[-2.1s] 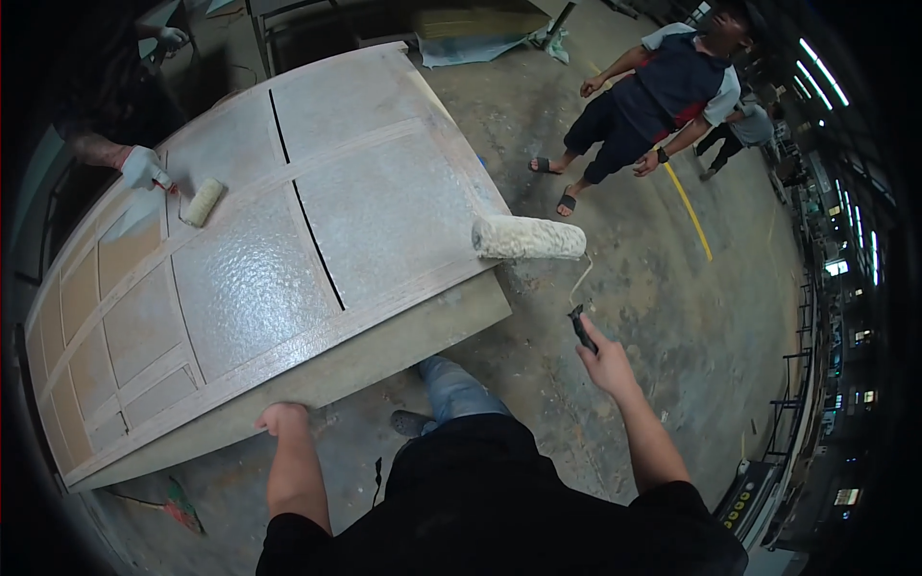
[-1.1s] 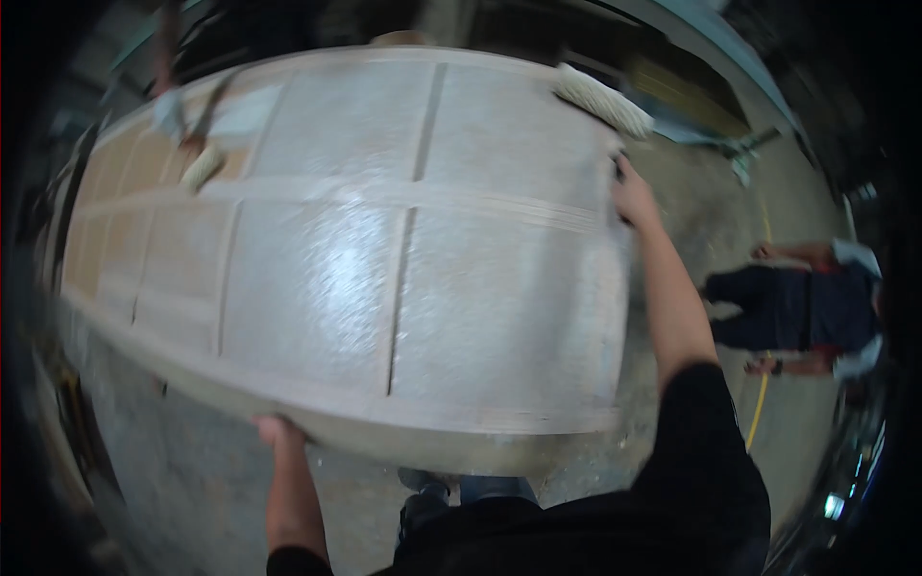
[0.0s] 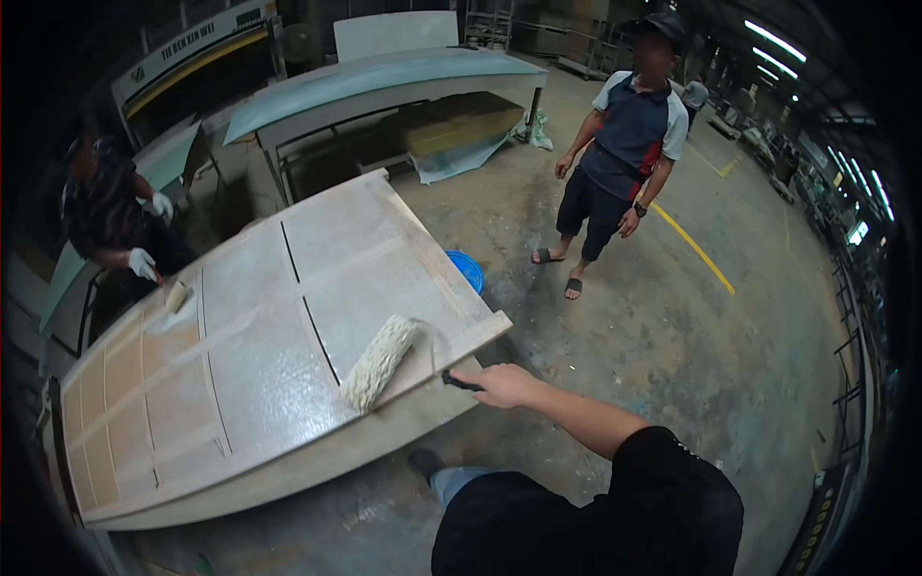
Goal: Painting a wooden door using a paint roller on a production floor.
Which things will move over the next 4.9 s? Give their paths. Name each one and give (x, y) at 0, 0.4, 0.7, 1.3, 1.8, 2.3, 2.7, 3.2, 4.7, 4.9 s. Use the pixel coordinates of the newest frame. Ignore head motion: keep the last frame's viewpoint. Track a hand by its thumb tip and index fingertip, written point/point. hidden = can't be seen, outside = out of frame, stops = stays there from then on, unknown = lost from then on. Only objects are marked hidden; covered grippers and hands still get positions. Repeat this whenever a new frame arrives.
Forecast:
large paint roller with black handle: (380, 361) (306, 336) (266, 323) (245, 309) (238, 324) (270, 336) (257, 322) (369, 351) (490, 167) (481, 142)
left hand: (399, 575)/(407, 571) (301, 554)/(312, 549) (252, 541)/(263, 547) (209, 532)/(228, 533) (210, 531)/(230, 537) (275, 548)/(289, 551) (301, 534)/(307, 535) (337, 543)/(339, 545) (558, 380)/(558, 377) (555, 351)/(552, 351)
right hand: (479, 398)/(453, 374) (397, 352)/(368, 342) (343, 313)/(315, 306) (290, 271)/(269, 271) (294, 331)/(273, 316) (325, 435)/(327, 409) (321, 455)/(311, 435) (424, 502)/(426, 469) (548, 207)/(547, 205) (536, 185)/(534, 184)

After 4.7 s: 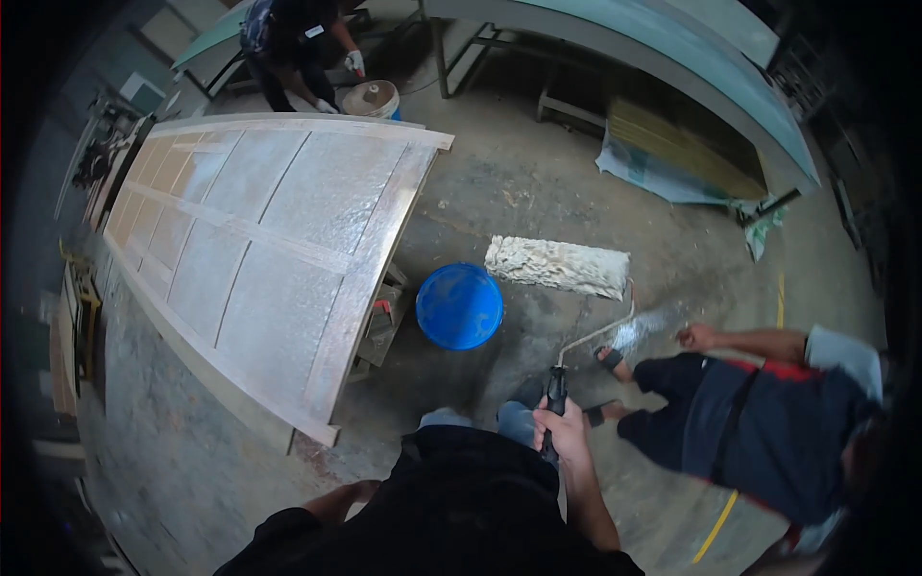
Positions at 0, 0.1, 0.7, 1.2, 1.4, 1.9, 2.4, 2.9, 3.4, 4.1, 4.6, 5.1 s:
large paint roller with black handle: (559, 268) (597, 214) (556, 107) (479, 59) (453, 36) (383, 20) (353, 46) (333, 67) (311, 88) (312, 109) (324, 107) (325, 98)
left hand: (394, 488)/(402, 484) (424, 472)/(430, 467) (478, 311)/(481, 318) (484, 208)/(487, 212) (457, 139)/(463, 144) (393, 112)/(399, 112) (439, 128)/(445, 134) (465, 111)/(469, 118) (456, 107)/(460, 113) (443, 87)/(448, 95) (462, 97)/(466, 104) (458, 102)/(463, 110)
right hand: (536, 412)/(545, 406) (572, 367)/(576, 360) (602, 187)/(604, 186) (546, 83)/(550, 84) (523, 52)/(523, 53) (451, 26)/(450, 26) (412, 30)/(412, 30) (383, 45)/(383, 44) (355, 61)/(356, 60) (341, 79)/(340, 79) (346, 88)/(347, 78) (347, 81)/(350, 71)

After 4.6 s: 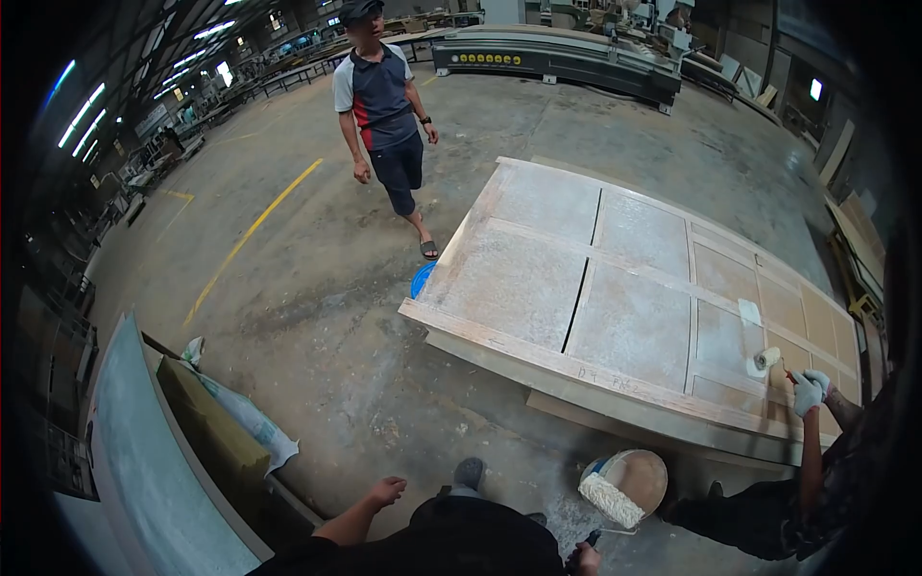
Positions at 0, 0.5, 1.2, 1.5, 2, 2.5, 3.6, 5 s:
large paint roller with black handle: (611, 500) (611, 512) (611, 500) (597, 487) (608, 483) (620, 507) (615, 497) (623, 499)
left hand: (405, 482)/(405, 482) (412, 476)/(412, 475) (406, 473)/(404, 471) (270, 409)/(247, 405) (294, 428)/(286, 413) (525, 450)/(522, 428) (431, 483)/(429, 477) (424, 490)/(418, 481)
right hand: (582, 540)/(581, 553) (580, 548)/(576, 561) (583, 528)/(579, 537) (576, 484)/(579, 490) (584, 503)/(585, 509) (589, 549)/(590, 555) (589, 544)/(593, 551) (589, 541)/(592, 549)

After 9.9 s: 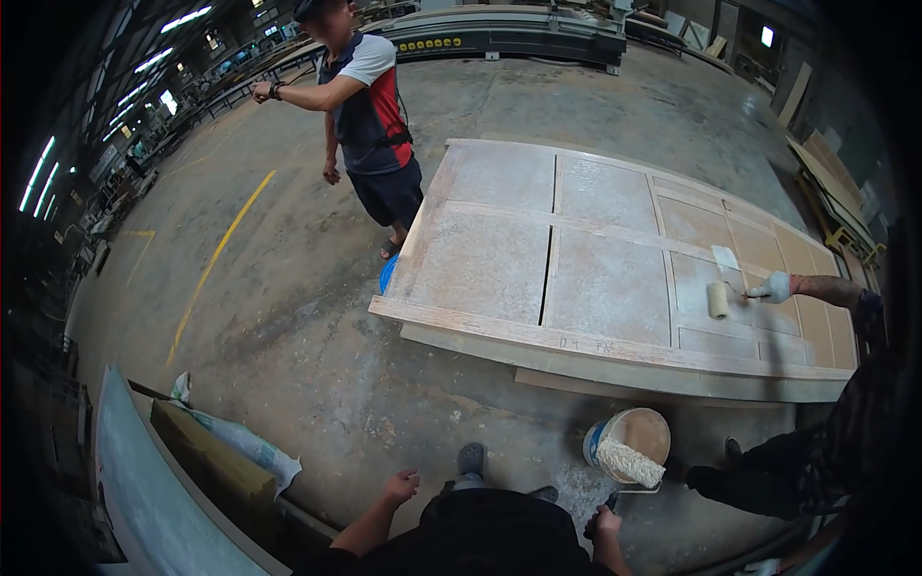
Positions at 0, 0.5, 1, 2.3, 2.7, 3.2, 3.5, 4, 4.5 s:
large paint roller with black handle: (631, 464) (635, 464) (631, 472) (630, 496) (632, 495) (635, 495) (636, 493) (617, 499) (637, 492)
left hand: (420, 478)/(416, 471) (411, 474)/(409, 467) (412, 468)/(411, 459) (428, 451)/(429, 442) (428, 452)/(429, 444) (428, 453)/(429, 444) (428, 451)/(429, 442) (414, 450)/(414, 441) (423, 452)/(423, 442)
right hand: (599, 506)/(599, 513) (596, 507)/(596, 514) (592, 513)/(593, 519) (582, 529)/(583, 535) (584, 529)/(585, 534) (587, 529)/(586, 535) (587, 527)/(586, 533) (570, 531)/(567, 536) (580, 532)/(581, 536)

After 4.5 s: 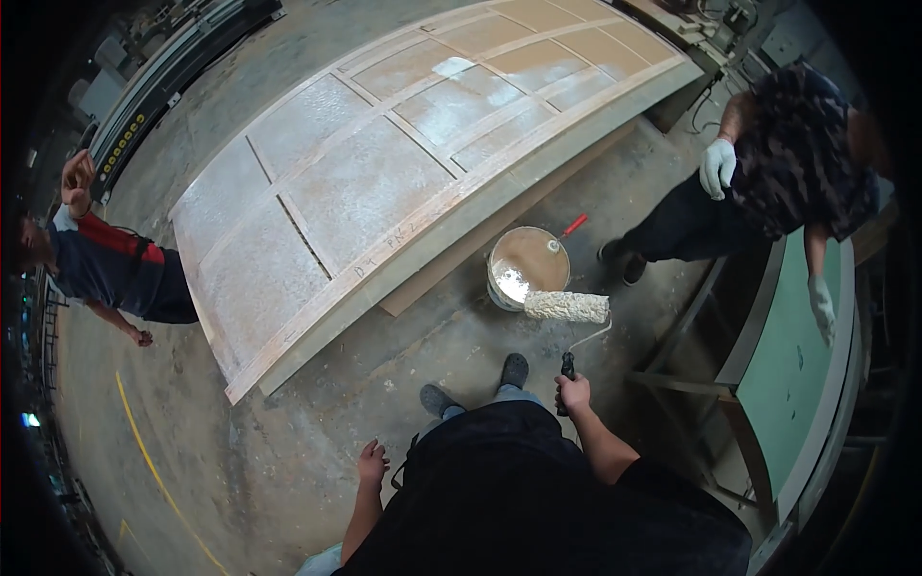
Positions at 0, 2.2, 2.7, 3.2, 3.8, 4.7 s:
large paint roller with black handle: (566, 307) hidden (549, 277) (578, 287) (573, 299) (528, 379)
left hand: (382, 447)/(377, 440) (358, 388)/(352, 397) (336, 446)/(328, 454) (325, 500)/(308, 503) (482, 536)/(469, 532) (403, 527)/(391, 520)
right hand: (558, 379)/(563, 381) (556, 258)/(550, 243) (573, 307)/(580, 316) (581, 341)/(590, 345) (571, 364)/(575, 364) (319, 443)/(317, 442)

